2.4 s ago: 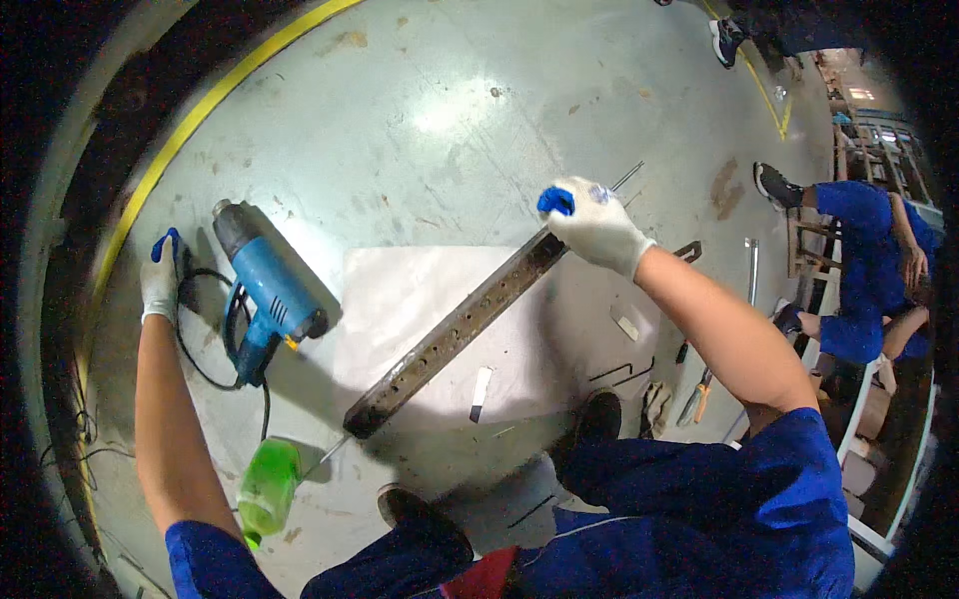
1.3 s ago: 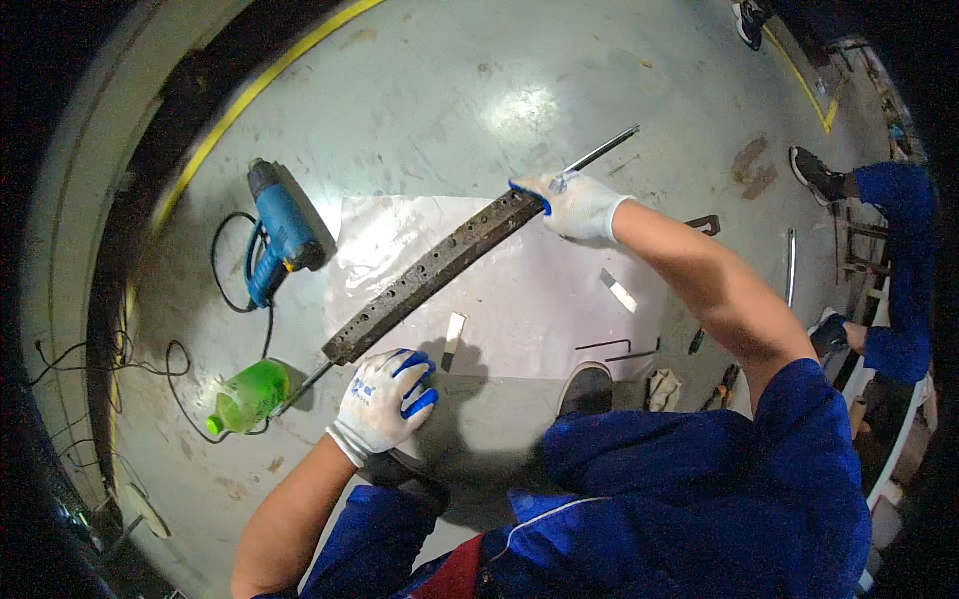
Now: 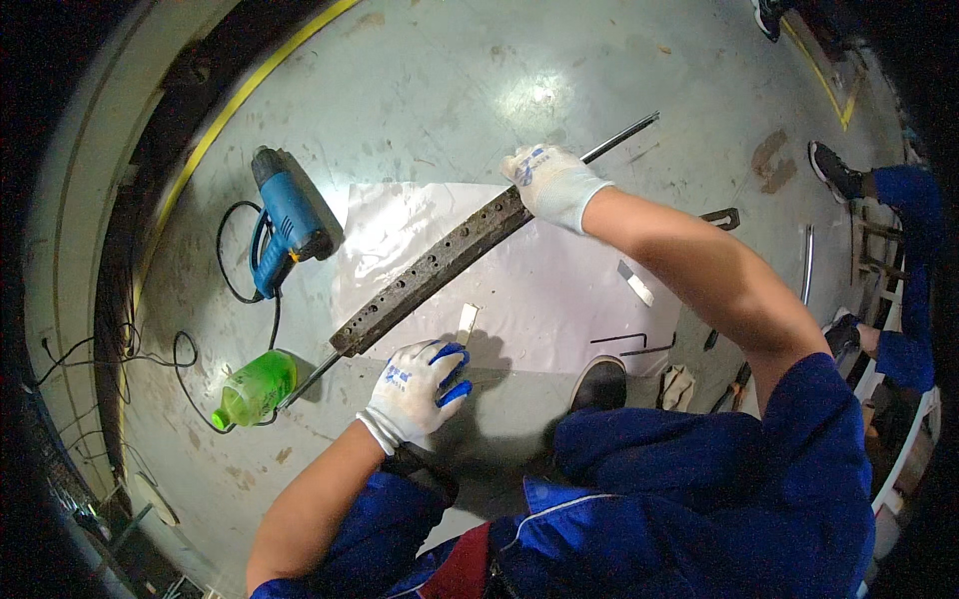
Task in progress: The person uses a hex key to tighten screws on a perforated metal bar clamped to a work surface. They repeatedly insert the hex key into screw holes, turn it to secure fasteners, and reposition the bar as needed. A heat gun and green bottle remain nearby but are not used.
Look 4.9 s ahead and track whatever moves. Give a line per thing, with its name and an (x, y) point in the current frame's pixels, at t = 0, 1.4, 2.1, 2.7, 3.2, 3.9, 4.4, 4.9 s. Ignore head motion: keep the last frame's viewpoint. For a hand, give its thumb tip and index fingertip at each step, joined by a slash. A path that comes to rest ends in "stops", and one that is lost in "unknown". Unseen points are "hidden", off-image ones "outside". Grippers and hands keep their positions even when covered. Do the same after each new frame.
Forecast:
perforated metal bar with rod: (442, 264) (444, 259) (439, 259) (462, 242) (431, 271) (449, 256) (444, 263) (465, 242)
left hand: (464, 391)/(462, 357) (464, 398)/(463, 364) (464, 410)/(465, 372) (454, 257)/(427, 247) (503, 203)/(488, 205) (403, 267)/(381, 279) (369, 301)/(357, 316) (373, 311)/(361, 325)
right hand: (521, 183)/(517, 178) (531, 184)/(537, 172) (521, 192)/(528, 189) (535, 193)/(539, 186) (529, 183)/(531, 175) (529, 187)/(541, 186) (495, 220)/(498, 205) (405, 292)/(400, 280)

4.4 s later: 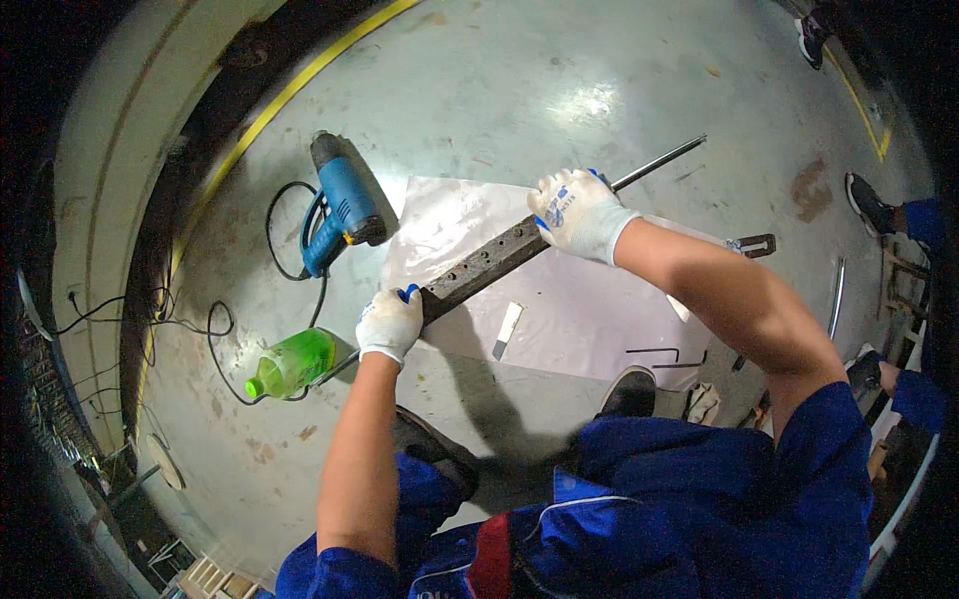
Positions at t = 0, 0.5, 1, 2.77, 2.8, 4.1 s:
black L-shaped hex key: (682, 365) hidden hidden (681, 368) (678, 365) (600, 224)
perforated metal bar with rod: (491, 262) (513, 244) (507, 246) (485, 242) (480, 239) (503, 251)
left hand: (416, 291)/(402, 304) (418, 301)/(404, 313) (422, 298)/(412, 300) (396, 285)/(379, 298) (396, 283)/(379, 299) (421, 295)/(407, 298)
right hand: (546, 224)/(550, 210) (452, 285)/(448, 274) (424, 279)/(420, 272) (684, 364)/(697, 368) (684, 364)/(697, 371) (616, 216)/(617, 201)

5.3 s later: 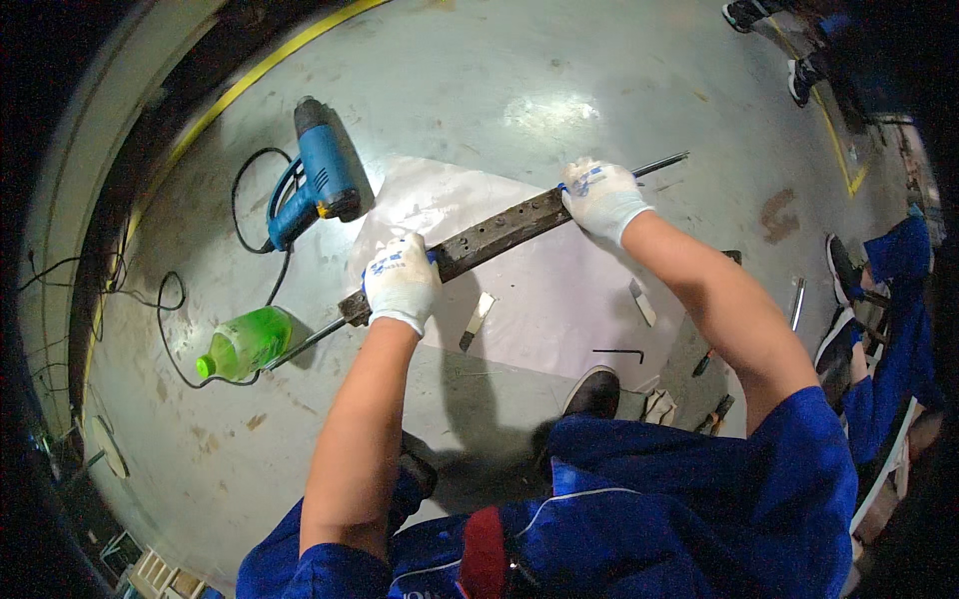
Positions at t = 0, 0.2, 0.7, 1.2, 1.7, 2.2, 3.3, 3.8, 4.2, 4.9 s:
black L-shaped hex key: hidden hidden hidden hidden hidden (515, 216) (503, 207) (492, 195) (485, 208) (473, 231)
perforated metal bar with rod: (472, 247) (466, 251) (485, 239) (465, 251) (460, 254) (498, 235) stops
left hand: (428, 261)/(418, 253) (433, 264)/(415, 245) (345, 389)/(336, 355) (370, 412)/(361, 377) (376, 414)/(367, 381) (377, 415)/(368, 381) (381, 413)/(373, 378) (468, 266)/(453, 216) (515, 234)/(509, 208) (462, 223)/(454, 225)
right hand: (570, 189)/(574, 182) (568, 190)/(576, 182) (594, 186)/(589, 175) (540, 224)/(532, 210) (528, 222)/(517, 209) (524, 224)/(529, 219) (516, 205)/(504, 191) (493, 226)/(499, 205) (489, 232)/(493, 212) (472, 242)/(476, 224)

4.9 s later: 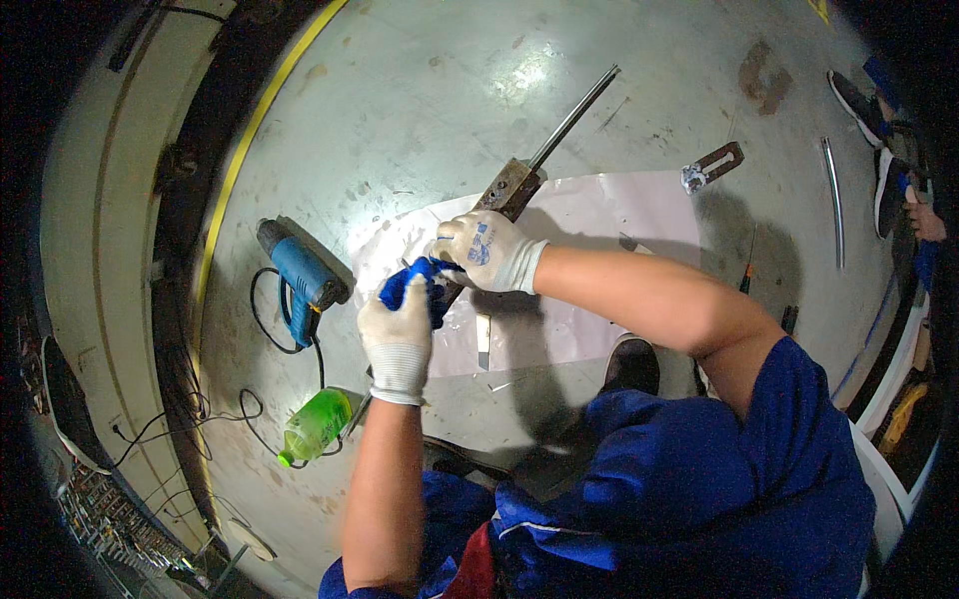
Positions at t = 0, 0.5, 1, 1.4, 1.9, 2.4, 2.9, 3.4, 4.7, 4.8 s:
black L-shaped hex key: (439, 267) (432, 274) (429, 210) (434, 139) (440, 150) (408, 190) hidden hidden hidden hidden
perforated metal bar with rod: (454, 285) (454, 285) (454, 285) (454, 285) (454, 285) (454, 285) (454, 279) (458, 269) (425, 318) (426, 316)
left hand: (415, 274)/(415, 274) (440, 283)/(427, 259) (411, 263)/(416, 272) (421, 245)/(403, 240) (434, 239)/(416, 233) (413, 215)/(390, 196) (442, 267)/(428, 258) (437, 278)/(421, 260) (472, 254)/(469, 244) (475, 257)/(471, 246)
right hand: (445, 276)/(442, 256) (448, 273)/(448, 258) (450, 263)/(454, 248) (459, 192)/(471, 173) (428, 111)/(437, 104) (392, 155)/(396, 145) (388, 256)/(381, 238) (404, 248)/(397, 230) (436, 281)/(440, 266) (438, 272)/(443, 259)

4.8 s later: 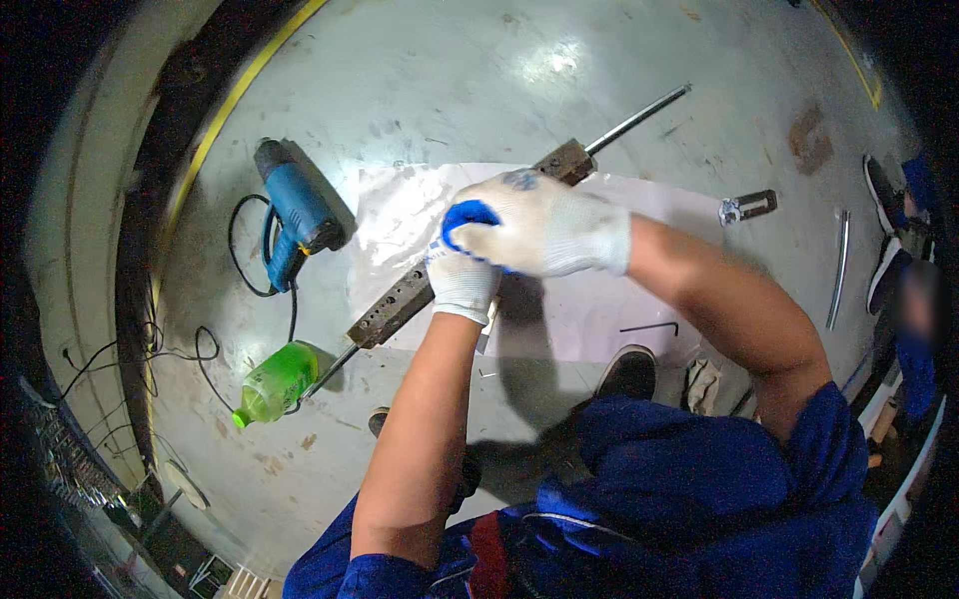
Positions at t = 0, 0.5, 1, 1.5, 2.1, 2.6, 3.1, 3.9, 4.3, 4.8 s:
left hand: (491, 231)/(488, 219) (499, 231)/(496, 216) (482, 234)/(486, 219) (511, 244)/(497, 219) (491, 243)/(487, 226) (504, 234)/(493, 224) (491, 237)/(489, 222) (494, 238)/(490, 222) (482, 241)/(483, 228) (487, 238)/(484, 223)
right hand: (465, 240)/(467, 226) (489, 248)/(456, 246) (457, 255)/(447, 221) (477, 279)/(462, 239) (465, 222)/(441, 221) (460, 254)/(458, 228) (456, 232)/(461, 215) (474, 257)/(461, 228) (451, 230)/(467, 221) (479, 239)/(460, 239)

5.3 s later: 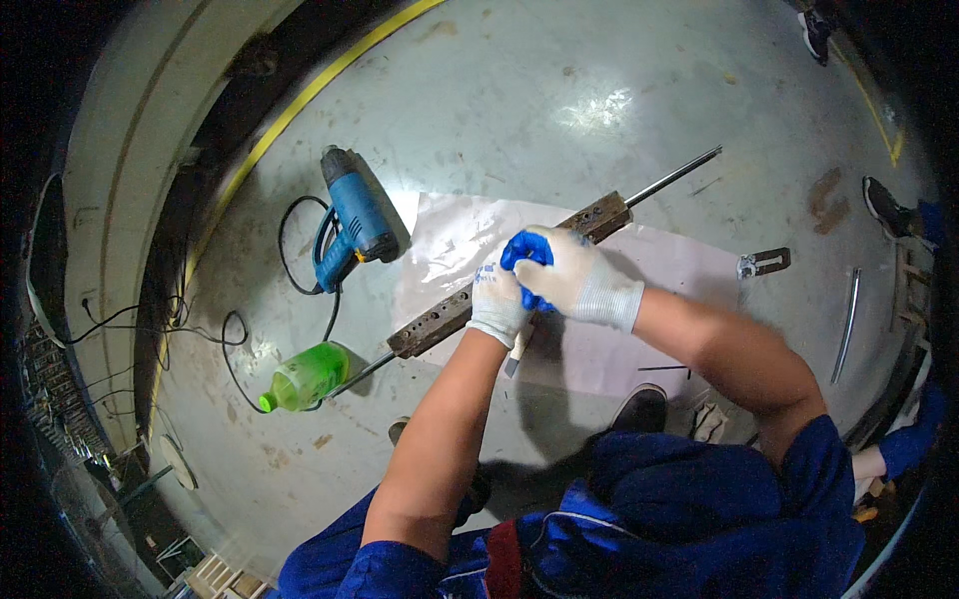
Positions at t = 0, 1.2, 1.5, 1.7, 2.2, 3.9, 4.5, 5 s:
right hand: (519, 273)/(513, 259) (517, 273)/(513, 250) (518, 285)/(518, 254) (516, 274)/(522, 249) (528, 265)/(522, 247) (527, 269)/(544, 253) (553, 277)/(527, 252) (530, 244)/(520, 244)

